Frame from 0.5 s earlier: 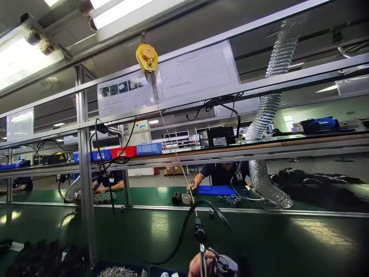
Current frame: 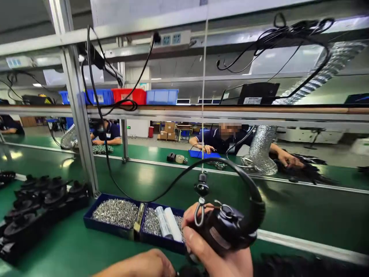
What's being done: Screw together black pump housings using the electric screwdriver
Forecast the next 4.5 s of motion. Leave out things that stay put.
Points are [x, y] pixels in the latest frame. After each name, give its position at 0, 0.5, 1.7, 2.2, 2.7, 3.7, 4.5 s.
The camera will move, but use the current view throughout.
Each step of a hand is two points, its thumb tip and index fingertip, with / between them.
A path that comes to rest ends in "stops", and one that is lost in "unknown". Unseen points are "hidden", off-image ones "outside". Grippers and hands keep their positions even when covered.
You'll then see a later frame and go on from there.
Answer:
black electric screwdriver: [218, 233] [192, 229] [184, 235] [190, 219] [195, 224] [206, 236] [189, 235]
black pump housing: [189, 272] outside outside [188, 273] [179, 256] outside outside
left hand: outside outside outside [155, 225]/[156, 229] [151, 233]/[155, 230] outside outside
right hand: [184, 224]/[189, 223] [178, 242]/[177, 229] [174, 258]/[177, 245] [167, 217]/[174, 219] unknown

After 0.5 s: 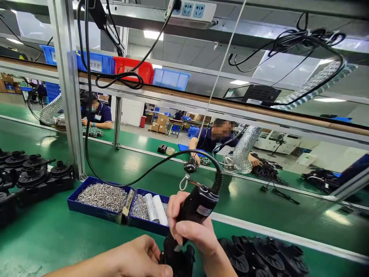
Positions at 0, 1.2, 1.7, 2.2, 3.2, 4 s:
black electric screwdriver: [190, 216] [181, 221] [185, 206] [190, 211] [203, 223] [186, 221]
black pump housing: [179, 263] [178, 264] [170, 248] [163, 234] [170, 263] [176, 268]
left hand: outside/[158, 262] outside/[160, 260] [143, 208]/[144, 211] [138, 215]/[142, 212] [155, 260]/[158, 260] outside/[159, 259]
right hand: [177, 228]/[174, 215] [172, 243]/[170, 229] [164, 203]/[169, 205] unknown

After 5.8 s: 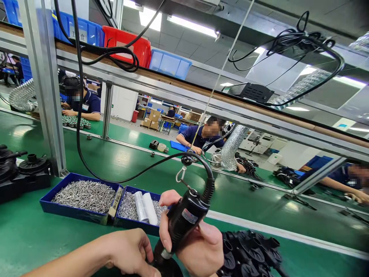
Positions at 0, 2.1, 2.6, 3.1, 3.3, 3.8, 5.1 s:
black electric screwdriver: [181, 224] [188, 217] [187, 226] [192, 232] [191, 232] [186, 232] [185, 222]
black pump housing: [166, 269] hidden outside outside outside [167, 273] [167, 270]
right hand: [203, 221]/[165, 205] [176, 216]/[172, 209] [209, 227]/[170, 206] [213, 224]/[174, 210] [205, 219]/[171, 210] [208, 222]/[172, 211] [173, 224]/[172, 215]

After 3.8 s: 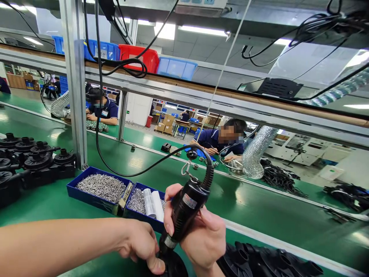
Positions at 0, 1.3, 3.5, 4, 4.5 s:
black electric screwdriver: [183, 214] [184, 208] [189, 205] [218, 189] [229, 193]
black pump housing: [171, 266] [169, 260] hidden [155, 274] [100, 227]
right hand: [204, 206]/[172, 196] [173, 209]/[173, 203] [197, 208]/[177, 192] [207, 193]/[208, 196] [222, 209]/[226, 207]

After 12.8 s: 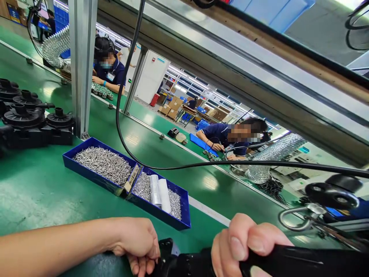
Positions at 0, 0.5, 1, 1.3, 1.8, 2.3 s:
black electric screwdriver: hidden hidden [273, 263] [276, 265] [263, 260] [269, 275]
black pump housing: [165, 259] [172, 260] [179, 262] [180, 263] [181, 266] outside

